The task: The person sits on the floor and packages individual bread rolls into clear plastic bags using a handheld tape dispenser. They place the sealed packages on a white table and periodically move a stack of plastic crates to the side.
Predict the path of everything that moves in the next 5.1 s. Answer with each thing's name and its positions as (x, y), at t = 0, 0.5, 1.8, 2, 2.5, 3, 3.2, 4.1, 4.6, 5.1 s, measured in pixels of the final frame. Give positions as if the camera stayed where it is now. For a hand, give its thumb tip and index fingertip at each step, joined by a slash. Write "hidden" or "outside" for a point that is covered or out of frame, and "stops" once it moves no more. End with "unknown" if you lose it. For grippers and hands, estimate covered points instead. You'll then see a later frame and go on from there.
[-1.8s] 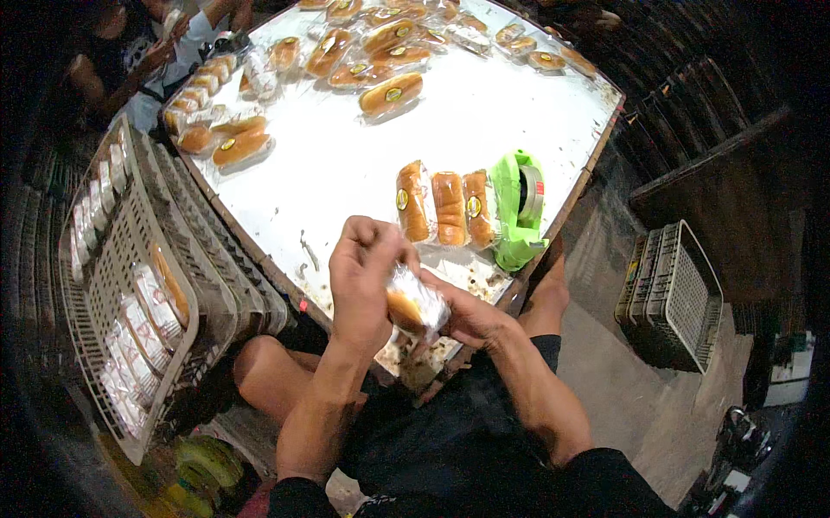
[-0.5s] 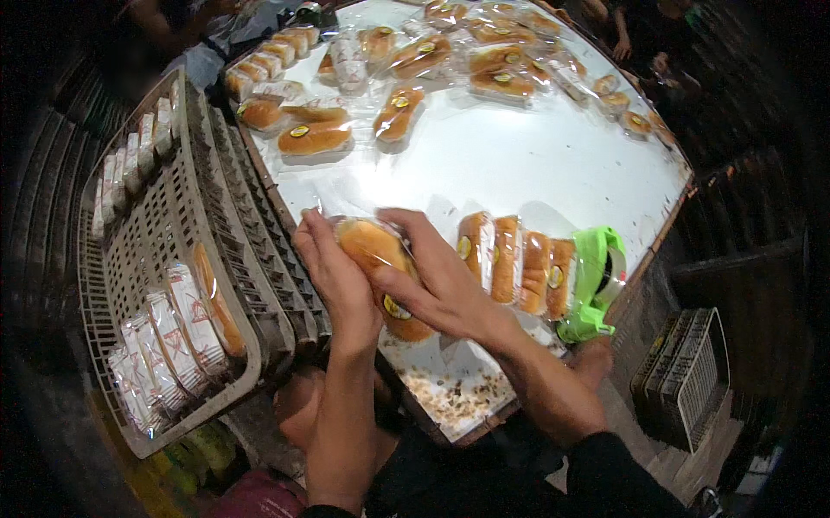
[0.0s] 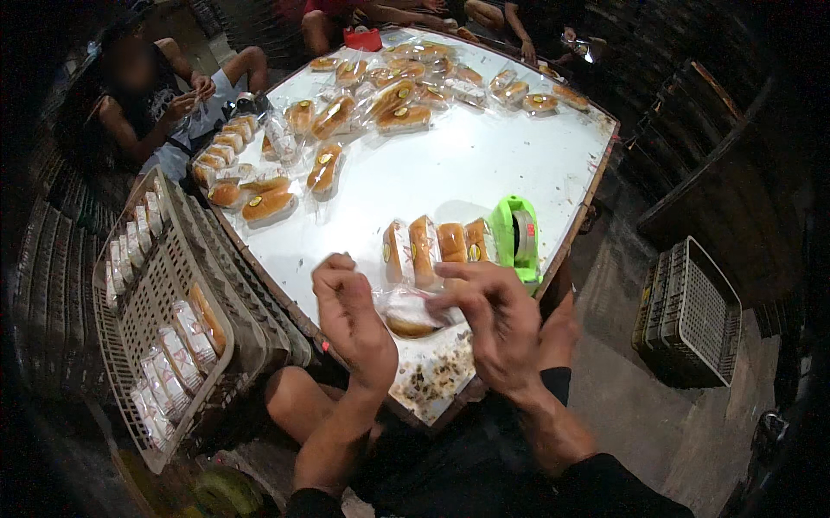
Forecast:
bagged bread roll: (412, 312) (425, 308) (428, 301) (436, 310) (437, 308) (421, 305) (425, 330) (370, 254) stops
bagged bread roll: (324, 168) (324, 168) (324, 168) (324, 168) (324, 168) (324, 168) (324, 168) (324, 164) (338, 254) (439, 309)
left hand: (347, 273)/(360, 279) (425, 279)/(405, 254) (410, 275)/(397, 267) (416, 276)/(403, 253) (417, 268)/(409, 255) (421, 286)/(403, 263) (390, 275)/(385, 257) (305, 243)/(320, 246) (350, 250)/(321, 235) (393, 281)/(399, 281)
right hand: (461, 284)/(460, 281) (476, 261)/(472, 255) (453, 278)/(473, 252) (523, 266)/(539, 268) (487, 306)/(490, 319) (433, 288)/(436, 263) (429, 300)/(414, 301) (322, 204)/(314, 175) (364, 229)/(354, 232) (470, 268)/(465, 268)

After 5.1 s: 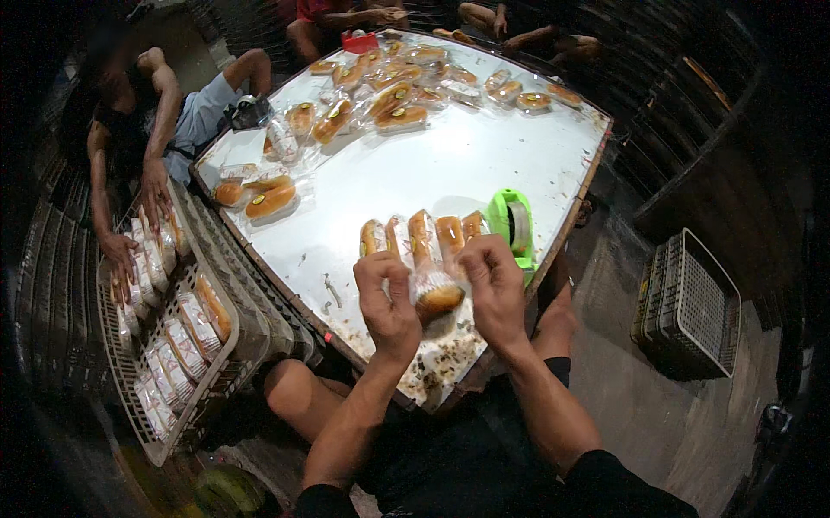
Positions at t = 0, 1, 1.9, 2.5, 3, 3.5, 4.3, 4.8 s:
bagged bread roll: (398, 240) (398, 240) (398, 240) (398, 240) (398, 240) (398, 240) (411, 265) (401, 283)
bagged bread roll: (424, 240) (424, 240) (424, 240) (424, 240) (424, 240) (424, 240) (447, 282) (427, 272)
bagged bread roll: (373, 242) (373, 242) (373, 242) (373, 242) (373, 242) (373, 242) (382, 277) (372, 274)
bagged bread roll: (437, 294) (420, 322) (416, 306) (431, 305) (428, 324) (333, 245) (354, 274) (354, 273)
left hand: (393, 265)/(399, 267) (388, 249)/(396, 258) (405, 263)/(386, 272) (413, 254)/(398, 270) (394, 277)/(370, 293) (364, 243)/(317, 230) (370, 271)/(321, 253) (379, 271)/(336, 255)
right hand: (466, 252)/(462, 254) (409, 265)/(411, 241) (518, 249)/(533, 252) (454, 283)/(450, 285) (408, 286)/(405, 275) (420, 239)/(435, 210) (407, 250)/(416, 223) (392, 272)/(431, 226)

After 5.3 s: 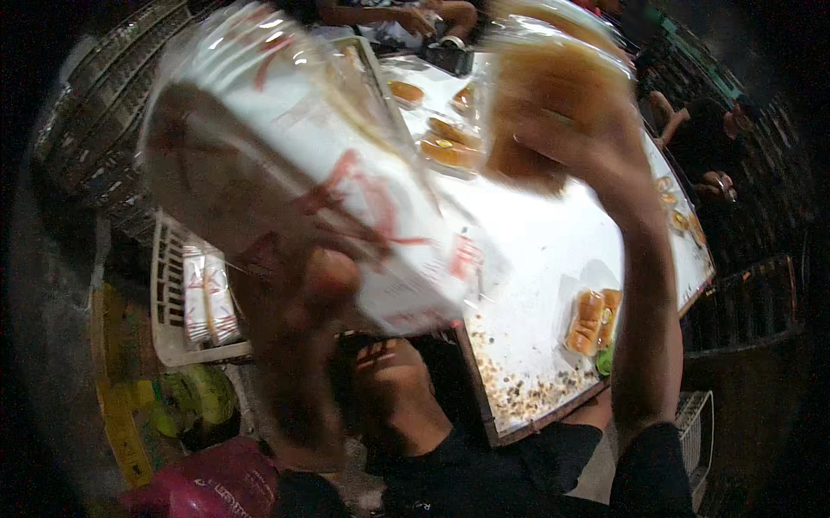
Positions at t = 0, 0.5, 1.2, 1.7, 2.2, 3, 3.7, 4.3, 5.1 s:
bagged bread roll: (551, 123) (348, 182) hidden hidden hidden hidden hidden hidden hidden
bagged bread roll: (564, 58) (341, 158) hidden hidden hidden hidden hidden hidden hidden
bagged bread roll: (392, 226) (236, 158) hidden hidden hidden hidden hidden hidden hidden
bagged bread roll: (311, 175) (216, 159) hidden hidden hidden hidden hidden hidden hidden
bagged bread roll: (450, 153) (450, 153) (450, 153) (450, 153) (450, 153) (450, 153) (450, 153) (426, 150) (537, 256)
gray perforated plastic crate: (694, 447) (694, 447) (700, 444) (689, 448) (710, 358) (221, 157) (243, 150) stops
left hand: (317, 234)/(238, 133) (222, 200)/(193, 144) (285, 82)/(279, 32) (511, 170)/(494, 110) (554, 209)/(541, 136) (142, 345)/(129, 324) (200, 387)/(160, 356) (410, 175)/(409, 144) (552, 258)/(532, 243)
right hand: (521, 126)/(531, 76) (340, 178)/(334, 119) (662, 432)/(660, 458) (658, 462)/(648, 482) (644, 465)/(651, 449) (400, 206)/(404, 126) (508, 229)/(479, 204) (682, 351)/(680, 338) (591, 329)/(616, 305)

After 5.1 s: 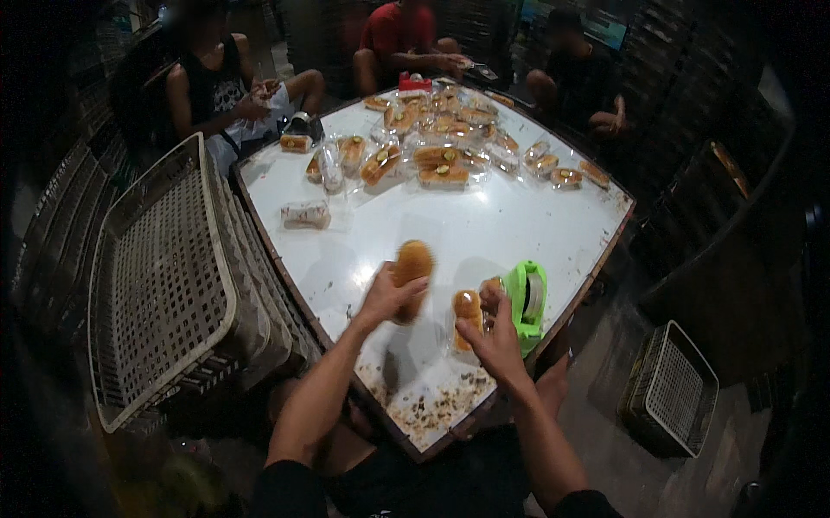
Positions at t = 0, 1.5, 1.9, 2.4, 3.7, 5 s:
bagged bread roll: (411, 278) (436, 335) (450, 350) (442, 333) (493, 365) (463, 381)
left hand: (414, 277)/(402, 270) (417, 304)/(428, 310) (440, 303)/(441, 312) (440, 309)/(429, 315) (490, 338)/(482, 337) (414, 335)/(424, 333)
right hand: (460, 323)/(485, 292) (440, 333)/(466, 287) (454, 317)/(457, 302) (449, 315)/(466, 303) (527, 380)/(521, 387) (477, 388)/(474, 382)

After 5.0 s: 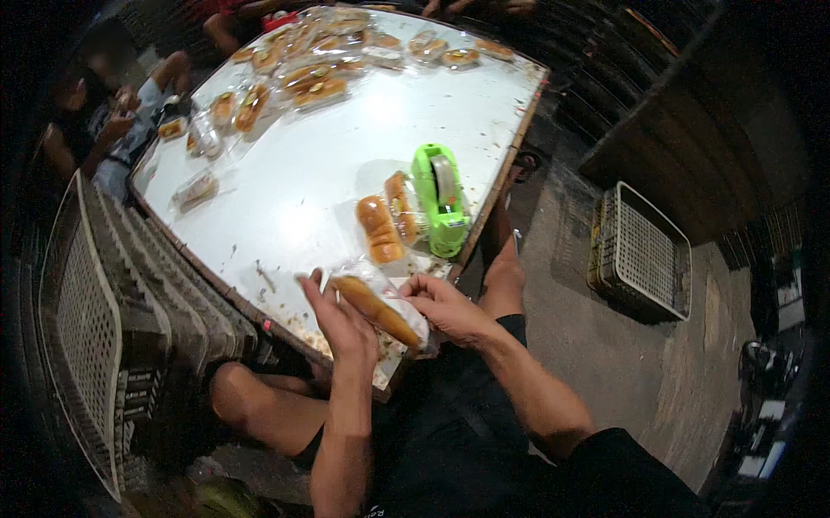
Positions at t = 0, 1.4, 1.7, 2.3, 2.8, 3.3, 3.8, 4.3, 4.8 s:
bagged bread roll: (379, 308) (344, 207) stops
bagged bread roll: (319, 93) (313, 94) (318, 96) (276, 189) (357, 242) (358, 246) (307, 223) (278, 238) (306, 241)
left hand: (307, 274)/(326, 266) (328, 198)/(304, 191) (278, 192)/(257, 191) (294, 204)/(269, 196) (242, 169)/(267, 172) (286, 225)/(297, 226) (310, 212)/(300, 197) (227, 216)/(240, 218) (280, 215)/(302, 216)
right hand: (407, 308)/(403, 302) (320, 100)/(317, 85) (326, 103)/(343, 73) (298, 182)/(293, 134) (357, 232)/(377, 186) (374, 212)/(380, 214) (347, 178)/(345, 187) (322, 183)/(327, 190) (333, 188)/(345, 166)

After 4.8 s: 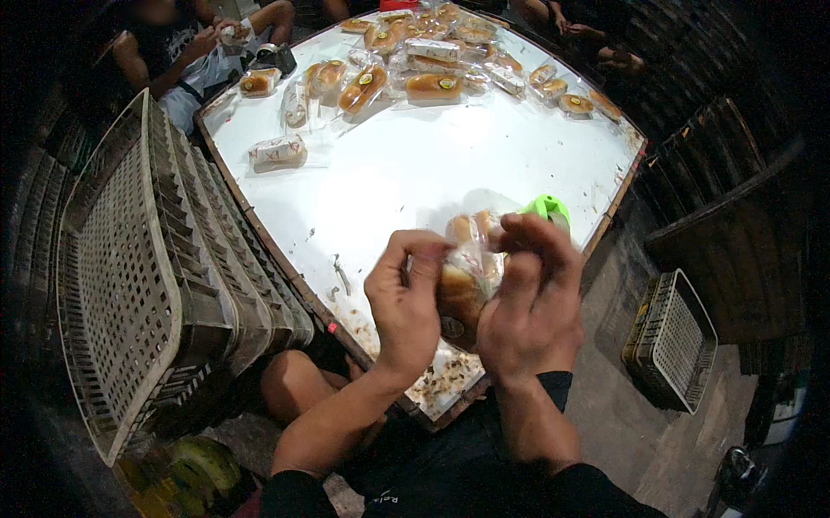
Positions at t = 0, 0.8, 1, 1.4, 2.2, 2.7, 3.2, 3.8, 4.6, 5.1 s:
bagged bread roll: (464, 291) (466, 287) (465, 303) (474, 304) (456, 305) (406, 236) (434, 244) (434, 244) (434, 244) hidden
bagged bread roll: (433, 87) (433, 87) (433, 87) (433, 87) (433, 87) (433, 87) (428, 89) (389, 163) (381, 262) (462, 294)
left hand: (434, 248)/(447, 251) (486, 257)/(468, 232) (466, 257)/(455, 240) (476, 255)/(463, 220) (474, 277)/(435, 218) (414, 212)/(394, 210) (442, 219)/(407, 213) (376, 198)/(342, 189) (344, 221)/(362, 213) (454, 260)/(442, 254)
right hand: (518, 251)/(521, 223) (487, 252)/(501, 244) (535, 272)/(553, 256) (560, 262)/(559, 273) (473, 280)/(474, 251) (452, 229)/(468, 203) (421, 109)/(426, 70) (381, 180)/(377, 171) (398, 283)/(428, 218) (483, 281)/(486, 278)

